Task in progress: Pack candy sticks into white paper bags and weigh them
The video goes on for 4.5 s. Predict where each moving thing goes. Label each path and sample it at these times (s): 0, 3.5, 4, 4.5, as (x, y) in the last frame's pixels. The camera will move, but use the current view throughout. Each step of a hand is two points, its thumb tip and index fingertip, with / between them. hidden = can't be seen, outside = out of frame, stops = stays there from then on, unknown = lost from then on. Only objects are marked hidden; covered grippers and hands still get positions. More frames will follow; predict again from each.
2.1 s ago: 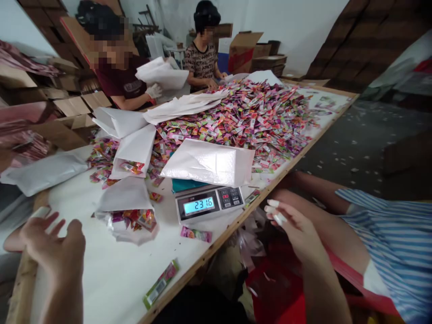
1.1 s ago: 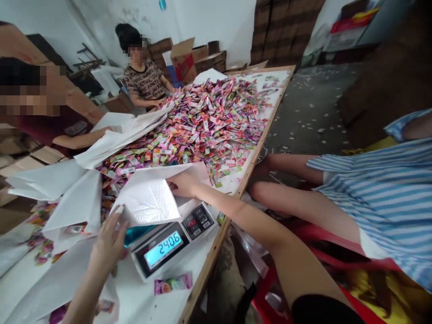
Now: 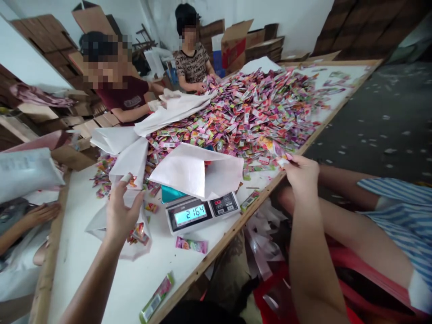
white paper bag: (120, 229) (105, 230) (62, 193) (180, 175)
right hand: (280, 160)/(279, 156) (125, 214)/(117, 209) (94, 152)/(85, 153) (212, 159)/(201, 153)

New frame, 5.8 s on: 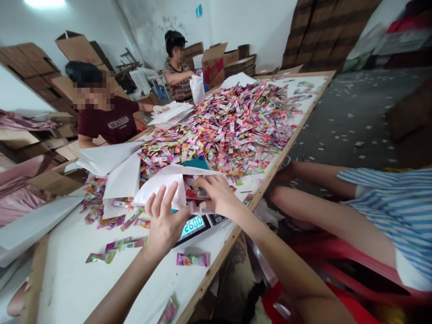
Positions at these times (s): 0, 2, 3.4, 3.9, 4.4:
red wrapped candy stick: hidden hidden hidden (209, 189) (287, 215)
left hand: (189, 210)/(192, 209) (151, 236)/(134, 221) (155, 233)/(142, 220) (156, 238)/(143, 226) (165, 236)/(140, 226)
right hand: (202, 200)/(195, 179) (203, 195)/(198, 186) (248, 150)/(248, 142) (227, 187)/(221, 185) (306, 213)/(306, 213)

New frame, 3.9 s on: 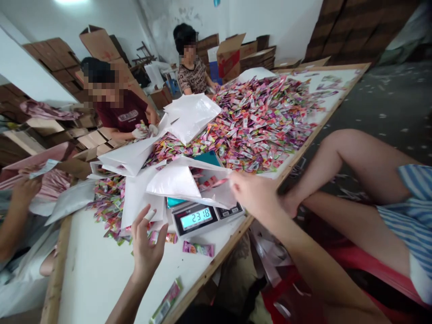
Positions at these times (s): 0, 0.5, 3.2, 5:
white paper bag: (140, 193) (140, 193) hidden (185, 171)
red wrapped candy stick: (219, 182) (300, 216) hidden hidden
left hand: (166, 224)/(156, 211) (176, 222)/(154, 209) (153, 214)/(142, 207) (189, 198)/(188, 201)
right hand: (239, 181)/(232, 180) (322, 215)/(321, 215) unknown

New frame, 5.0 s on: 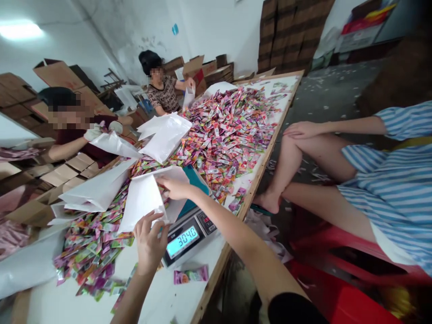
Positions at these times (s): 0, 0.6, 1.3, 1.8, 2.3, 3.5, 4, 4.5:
white paper bag: (152, 198) (165, 194) (176, 200) (168, 202) (163, 202) (169, 199) stops
bunch of wrapped candy sticks: hidden (210, 173) (201, 182) hidden hidden hidden hidden hidden
green wrapped candy stick: hidden hidden hidden hidden hidden hidden (213, 177) (230, 162)
left hand: (167, 223)/(165, 227) (155, 183)/(156, 180) (177, 176)/(178, 174) (170, 176)/(175, 172) (178, 180)/(180, 176) (143, 199)/(136, 192) (110, 228)/(101, 222) (105, 240)/(97, 235)
right hand: (165, 191)/(156, 182) (216, 177)/(210, 167) (209, 185)/(204, 177) unknown

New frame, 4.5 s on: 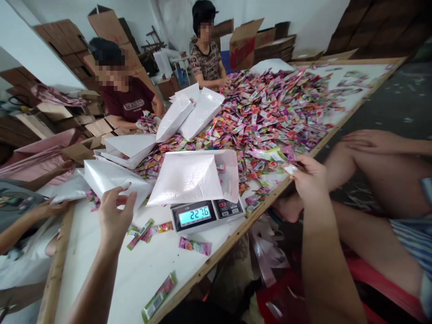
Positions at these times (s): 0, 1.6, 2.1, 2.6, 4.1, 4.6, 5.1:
white paper bag: (192, 177) (55, 249) (68, 224) (65, 210) stops
white paper bag: (115, 180) (115, 180) (115, 180) (31, 178) (177, 152) (198, 160) (198, 160)
right hand: (283, 164)/(286, 161) outside (26, 204)/(28, 194) (47, 139)/(49, 137) (183, 112)/(185, 113) (252, 147)/(253, 141) unknown

